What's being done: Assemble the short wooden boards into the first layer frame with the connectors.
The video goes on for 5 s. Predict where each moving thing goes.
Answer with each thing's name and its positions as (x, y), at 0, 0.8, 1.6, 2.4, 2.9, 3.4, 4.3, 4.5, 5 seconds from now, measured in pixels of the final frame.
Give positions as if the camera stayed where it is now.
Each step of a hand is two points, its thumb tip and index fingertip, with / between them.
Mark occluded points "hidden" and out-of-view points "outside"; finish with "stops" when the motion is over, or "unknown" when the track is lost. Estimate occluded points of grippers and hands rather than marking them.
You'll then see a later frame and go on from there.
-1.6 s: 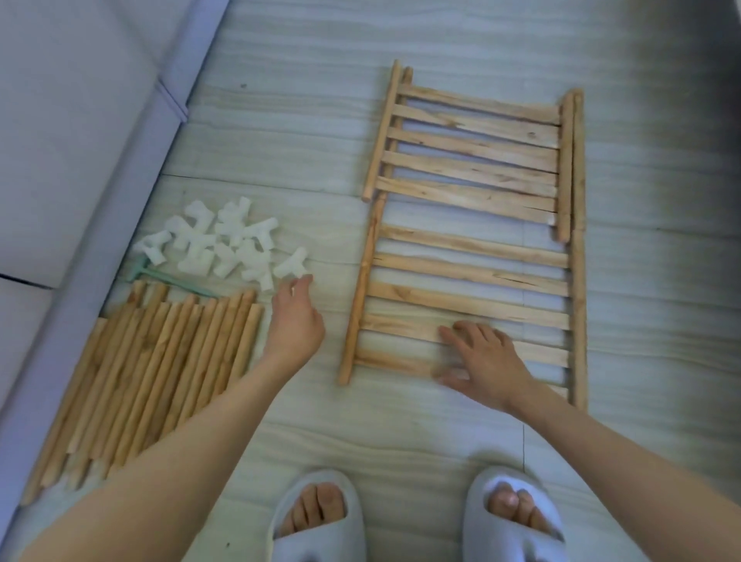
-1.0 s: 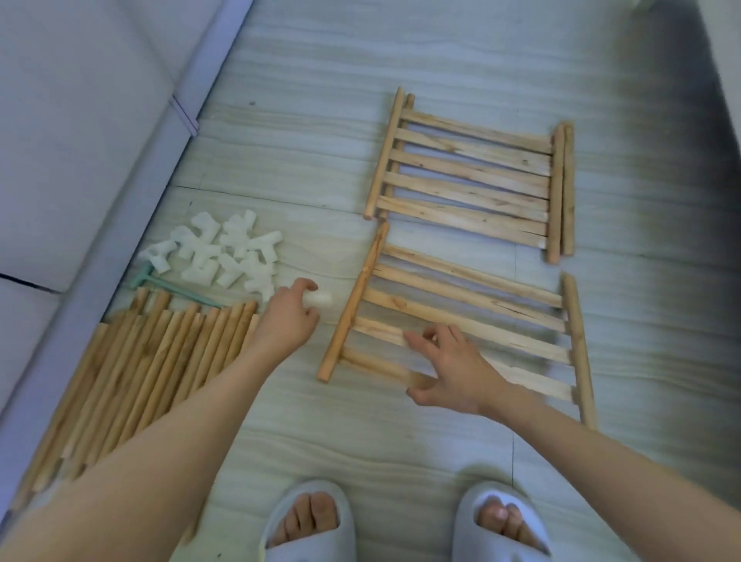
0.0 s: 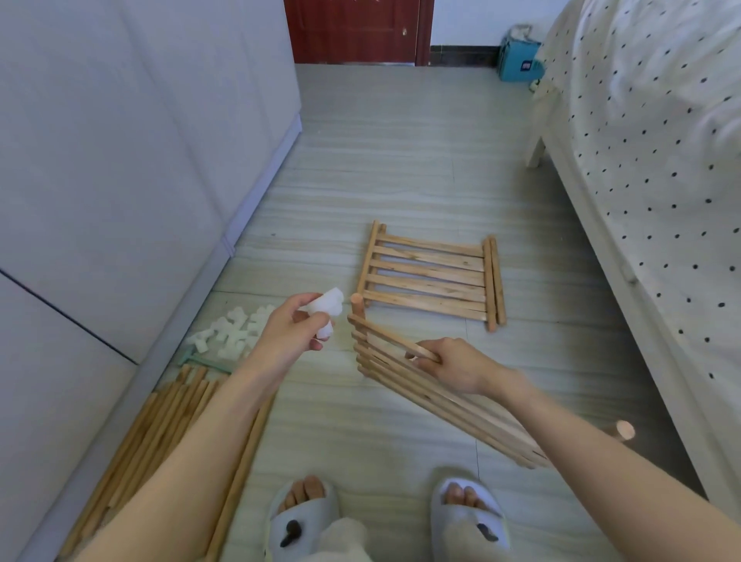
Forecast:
slatted wooden panel: (463, 400) (456, 403) (458, 412) stops
white plastic three-way connector: (325, 308) (336, 317) (344, 331) (341, 323) (325, 311) (330, 314) (342, 328) (345, 333) (346, 334)
left hand: (324, 314)/(327, 293) (334, 299)/(331, 321) (346, 309)/(346, 337) (333, 303)/(348, 330) (329, 309)/(325, 301) (319, 319)/(322, 306) (338, 322)/(348, 312) (336, 324)/(353, 314) (356, 341)/(361, 307)
right hand: (412, 357)/(405, 359) (409, 377)/(404, 376) (406, 389)/(398, 385) (405, 386)/(395, 378) (405, 390)/(395, 386) (405, 390)/(395, 386) (403, 389)/(393, 383) (403, 388)/(395, 384) (398, 382)/(400, 368)

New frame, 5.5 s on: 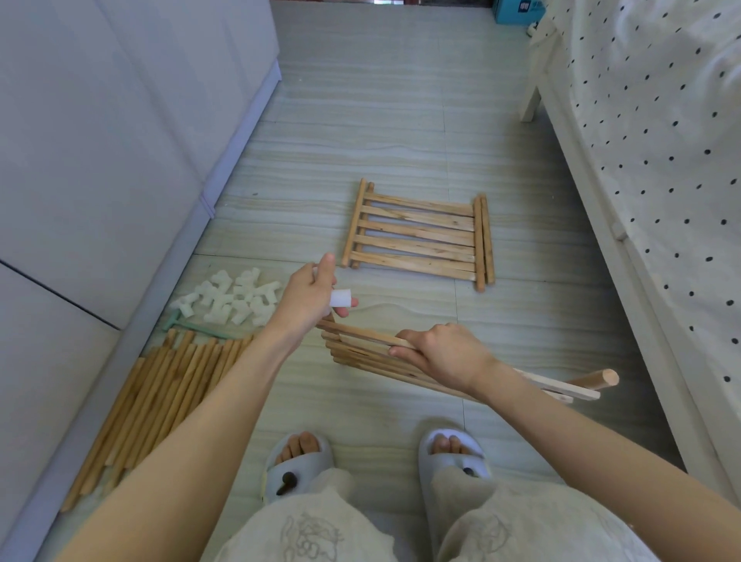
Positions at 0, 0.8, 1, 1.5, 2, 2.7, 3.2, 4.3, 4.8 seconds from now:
slatted wooden panel: (440, 369) (441, 368) (440, 354) (433, 338) (358, 277) (357, 283) (346, 268) (348, 259) (349, 266)
white plastic three-way connector: (338, 298) (341, 307) (344, 286) (339, 275) (278, 316) (231, 243) (231, 218) (235, 203) (220, 233)
white plastic three-way connector: hidden hidden hidden hidden hidden hidden (261, 312) (312, 229) (353, 205)
left hand: (327, 250)/(332, 280) (334, 258)/(337, 293) (338, 238)/(343, 263) (339, 235)/(346, 258) (321, 271)/(328, 236) (291, 233)/(317, 204) (252, 353)/(254, 330) (311, 237)/(307, 216) (350, 218)/(338, 180)
right hand: (388, 345)/(394, 332) (388, 347)/(397, 336) (390, 328)/(399, 321) (388, 318)/(403, 312) (361, 308)/(358, 285) (375, 227)/(385, 221) (375, 222)/(379, 220) (358, 207)/(356, 190) (358, 204)/(364, 236)

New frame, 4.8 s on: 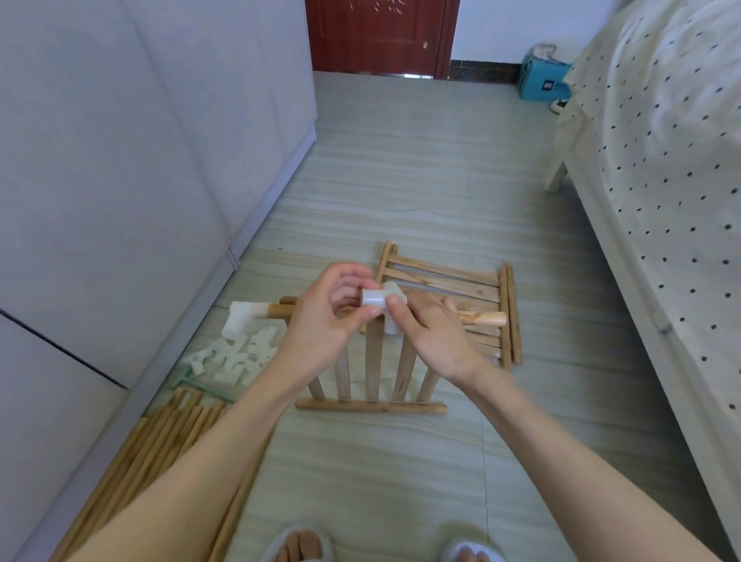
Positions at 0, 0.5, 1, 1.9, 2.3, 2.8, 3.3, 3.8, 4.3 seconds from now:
slatted wooden panel: (374, 359) (379, 362) (383, 369) (386, 366) (385, 360) (390, 353) (388, 356) stops
white plastic three-way connector: (242, 317) (245, 322) (244, 325) (247, 320) (250, 311) (266, 295) (258, 301) (262, 303) (258, 298)
white plastic three-way connector: (384, 301) (427, 262) (549, 329) (528, 335) (526, 330) (522, 329) (507, 335) (517, 335) (511, 326)
left hand: (378, 310)/(370, 274) (397, 307)/(398, 293) (395, 307)/(402, 302) (402, 314)/(402, 310) (400, 308)/(402, 307) (408, 302)/(405, 298) (401, 309)/(401, 306) (410, 309)/(405, 307) (404, 302)/(403, 299)
right hand: (388, 294)/(391, 326) (439, 256)/(416, 292) (562, 322)/(535, 343) (520, 299)/(511, 332) (511, 300)/(520, 333) (546, 295)/(502, 299) (509, 324)/(501, 331) (506, 311)/(500, 327) (506, 297)/(499, 321)

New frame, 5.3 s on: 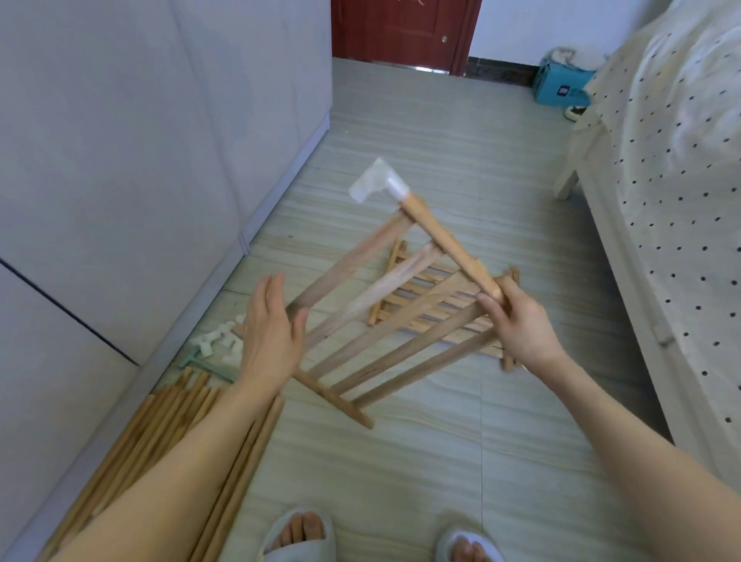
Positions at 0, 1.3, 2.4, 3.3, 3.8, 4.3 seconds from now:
slatted wooden panel: (388, 319) (412, 353) (407, 355) (434, 360) (441, 364) (444, 366)
white plastic three-way connector: (380, 181) (552, 351) (549, 342) (537, 340) (534, 352) (537, 358)
white plastic three-way connector: hidden (467, 412) (468, 408) (503, 414) (508, 413) (510, 412)
round wooden rod: hidden hidden (306, 384) (364, 336) (399, 334) (397, 337)
left hand: (300, 309)/(283, 277) (268, 424)/(274, 412) (359, 364)/(360, 346) (435, 338)/(437, 319) (475, 347)/(480, 328) (480, 353)/(479, 331)
right hand: (477, 293)/(483, 302) (423, 334)/(430, 341) (424, 331)/(426, 325) (552, 318)/(543, 344) (555, 326)/(535, 346) (548, 335)/(536, 352)

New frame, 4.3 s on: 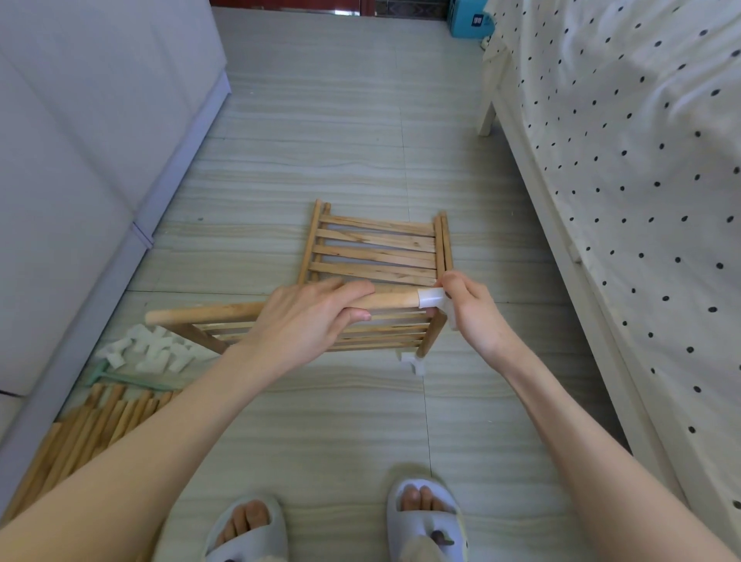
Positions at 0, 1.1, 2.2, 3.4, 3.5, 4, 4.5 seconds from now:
slatted wooden panel: (342, 328) (356, 302) (350, 300) (380, 361) (395, 370) (402, 393) (405, 398)
white plastic three-way connector: (437, 300) (464, 251) (459, 246) (529, 317) (551, 334) (573, 353) (576, 361)
white plastic three-way connector: (413, 362) (429, 347) hidden (422, 384) hidden hidden hidden
round wooden rod: (284, 308) (335, 262) (361, 261) (393, 336) (401, 336) (410, 348) (409, 356)
white plastic three-way connector: hidden hidden (188, 349) (193, 340) (200, 346) (221, 382) (228, 379)
left hand: (372, 308)/(375, 284) (242, 278)/(240, 271) (183, 374)/(178, 352) (184, 346)/(184, 336) (188, 354)/(193, 343) (215, 363)/(224, 363) (216, 369)/(230, 360)
right hand: (445, 274)/(435, 295) (475, 223)/(469, 256) (270, 279)/(283, 280) (314, 357)/(312, 355) (303, 348)/(312, 347) (384, 374)/(357, 329) (371, 391)/(357, 334)

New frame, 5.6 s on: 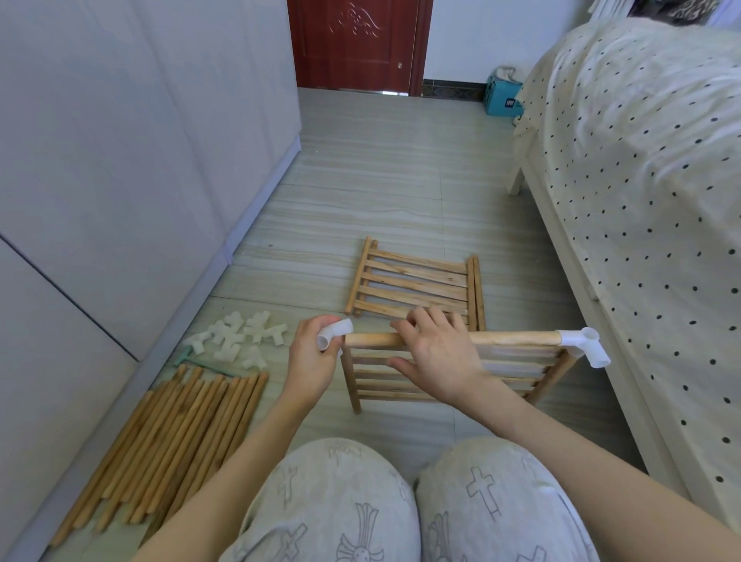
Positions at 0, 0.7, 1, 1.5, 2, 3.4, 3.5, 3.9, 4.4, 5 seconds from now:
slatted wooden panel: (446, 373) (444, 372) (442, 375) (435, 379) (416, 359) (373, 362) (368, 355) (354, 360) stops
white plastic three-way connector: (586, 344) (592, 351) (591, 350) (588, 367) (577, 352) (465, 433) (458, 421) (430, 442) (434, 398) (431, 399)
white plastic three-way connector: hidden (490, 423) (487, 428) (476, 432) (442, 440) hidden hidden (288, 394) stops
round wooden rod: (454, 340) (460, 334) (469, 334) (465, 349) (476, 310) (476, 380) (472, 368) (451, 391) (455, 366) (449, 371)
white plastic three-way connector: (333, 334) (333, 329) (345, 327) (341, 340) (365, 278) (477, 317) (474, 311) (456, 335) (459, 331) (452, 336)
left hand: (334, 334)/(336, 316) (332, 329)/(338, 310) (361, 327)/(354, 298) (335, 296)/(351, 280) (343, 286)/(358, 281) (455, 308)/(457, 296) (449, 304)/(453, 294) (449, 327)/(445, 315) (455, 330)/(442, 319) (460, 332)/(433, 333)
right hand: (387, 355)/(394, 326) (391, 328)/(399, 315) (391, 329)/(396, 313) (385, 345)/(395, 342) (413, 288)/(412, 287) (487, 308)/(474, 316) (480, 301)/(469, 309) (468, 312)/(452, 325) (467, 310)/(468, 328) (458, 315)/(463, 334)

